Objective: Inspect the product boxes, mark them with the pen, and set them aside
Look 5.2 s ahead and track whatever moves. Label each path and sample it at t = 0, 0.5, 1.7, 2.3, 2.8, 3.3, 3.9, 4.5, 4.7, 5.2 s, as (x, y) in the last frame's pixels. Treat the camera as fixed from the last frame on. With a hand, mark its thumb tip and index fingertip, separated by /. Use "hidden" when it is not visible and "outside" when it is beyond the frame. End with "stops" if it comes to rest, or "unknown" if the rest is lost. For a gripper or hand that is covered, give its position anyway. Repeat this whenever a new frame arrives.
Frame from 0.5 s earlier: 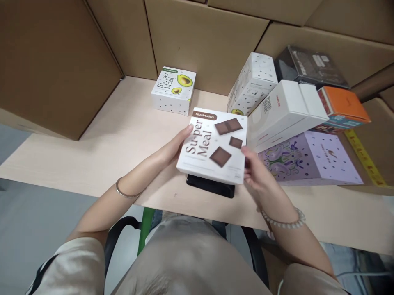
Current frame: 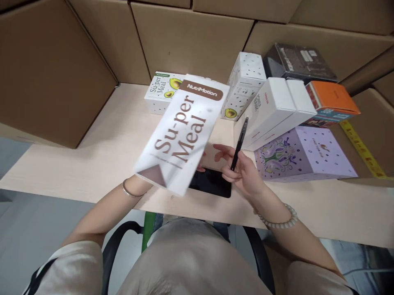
white Super Meal box with chocolate pictures: hidden hidden (215, 139) (207, 144) (206, 144) (208, 127) (206, 118) (206, 122) stops
black pen: (239, 144) (235, 142) hidden (275, 127) (268, 129) (268, 174) (213, 154) (207, 154) stops
right hand: (235, 149)/(214, 147) (232, 143)/(223, 139) unknown

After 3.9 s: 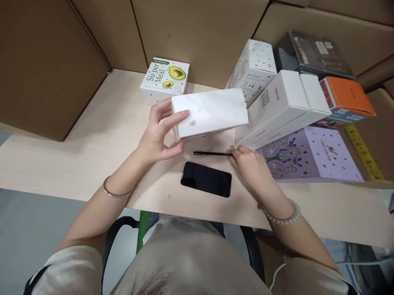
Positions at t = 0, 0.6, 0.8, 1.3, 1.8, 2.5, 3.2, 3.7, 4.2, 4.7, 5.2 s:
white Super Meal box with chocolate pictures: (209, 113) (215, 120) (218, 120) (219, 121) (218, 123) (218, 125) (215, 125) (214, 126) (219, 122) (227, 88) (235, 78)
black smartphone: (206, 179) (204, 179) (204, 180) (214, 177) (246, 147) (247, 151) (257, 147) (248, 150) (232, 155) (201, 178) (198, 177)
left hand: (190, 154)/(186, 115) (188, 141)/(190, 124) (188, 140)/(190, 124) (187, 140)/(190, 125) (188, 143)/(196, 130) (191, 146)/(197, 137) (191, 148)/(196, 136) (193, 149)/(195, 135) (193, 143)/(199, 130) (206, 129)/(195, 88) (209, 110)/(218, 76)
right hand: (232, 155)/(229, 156) (213, 195)/(208, 168) (214, 196)/(207, 174) (222, 194)/(214, 160) (230, 176)/(261, 139) (229, 180)/(266, 142) (233, 178)/(275, 139) (227, 181)/(267, 141) (226, 181)/(245, 140) (213, 193)/(198, 167) (210, 189)/(196, 167)

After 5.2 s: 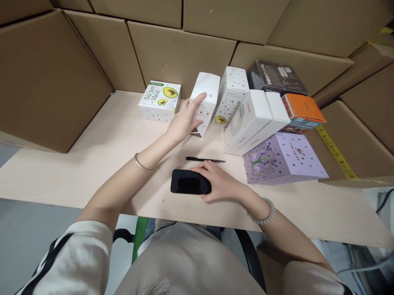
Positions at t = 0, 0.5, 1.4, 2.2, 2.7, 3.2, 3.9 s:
white Super Meal box with chocolate pictures: (204, 100) (215, 93) (207, 91) stops
white Super Meal box with avocado pictures: (160, 100) (160, 100) (163, 97) (165, 113) (169, 124) (171, 106) (188, 123)
black pen: (206, 160) (206, 160) (203, 160) (212, 150) (203, 124) (214, 135) (232, 151)
left hand: (198, 122)/(204, 95) (203, 113)/(213, 86) (185, 109)/(163, 95) (177, 133)/(161, 113) (149, 113)/(155, 120) (157, 118)/(158, 106) (177, 143)/(168, 118)
right hand: (203, 193)/(189, 173) (204, 192)/(191, 170) (210, 161)/(205, 154) (215, 156)/(212, 154) (198, 132)/(197, 139) unknown

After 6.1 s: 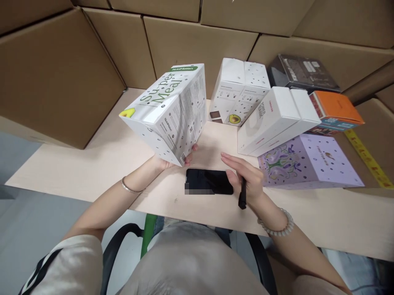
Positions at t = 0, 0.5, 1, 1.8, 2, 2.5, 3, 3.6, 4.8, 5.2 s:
white Super Meal box with avocado pictures: (169, 113) (186, 117) (210, 130) (211, 139) (211, 139) (212, 141) (212, 141) (211, 140) (198, 124) (195, 124)
black pen: (243, 192) (278, 192) (290, 192) (281, 145) (280, 144) (277, 144) (275, 144) (277, 144) (217, 157) (216, 154)
left hand: (183, 136)/(191, 142) (173, 123)/(189, 131) (194, 144)/(185, 127) (202, 166)/(192, 133) (204, 168)/(194, 135) (205, 169)/(195, 135) (206, 170)/(196, 136) (205, 170)/(197, 136) (188, 148)/(175, 119) (187, 144)/(173, 118)
right hand: (227, 169)/(219, 158) (263, 176)/(235, 163) (254, 160)/(256, 164) (205, 144)/(219, 154) (203, 145)/(218, 154) (203, 146)/(219, 155) (200, 146)/(218, 157) (201, 145)/(218, 156) (232, 160)/(227, 158) (222, 177)/(219, 165)

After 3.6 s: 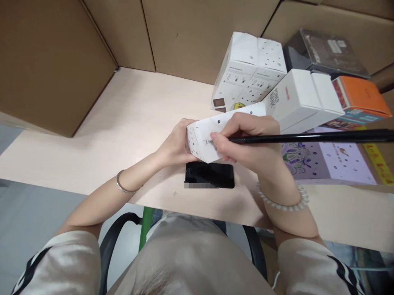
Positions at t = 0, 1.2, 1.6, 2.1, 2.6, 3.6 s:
white Super Meal box with avocado pictures: (215, 131) (202, 113) (200, 113) (203, 113) (203, 116) (206, 116)
black pen: (302, 138) (218, 149) (218, 146) stops
black smartphone: (210, 175) (210, 175) (210, 175) (205, 175) (230, 156) (232, 155)
left hand: (207, 163)/(200, 125) (188, 138)/(175, 106) (187, 134)/(172, 104) (188, 135)/(173, 105) (188, 131)/(182, 110) (189, 131)/(180, 111)
right hand: (206, 136)/(225, 149) (235, 153)/(229, 150) (224, 170)/(221, 158) (218, 191)/(207, 168) (221, 183)/(240, 144) (220, 182)/(244, 143)

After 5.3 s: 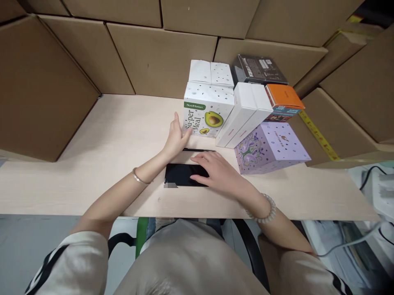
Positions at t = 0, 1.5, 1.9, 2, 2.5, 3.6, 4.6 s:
white Super Meal box with avocado pictures: (207, 111) (204, 97) stops
purple patterned tea box: (271, 147) (204, 142) (197, 137) (198, 137) (202, 138) (216, 141) (206, 142)
left hand: (191, 129)/(177, 111) (187, 179)/(191, 153) (176, 158)/(178, 136) (177, 158)/(178, 135) (178, 164)/(174, 130) (191, 172)/(181, 142) (179, 176)/(179, 135)
right hand: (192, 176)/(189, 164) (201, 181)/(221, 124) (197, 161)/(204, 123) (198, 162)/(204, 128) (196, 168)/(204, 139) (227, 143)/(194, 138) (215, 146)/(213, 129)

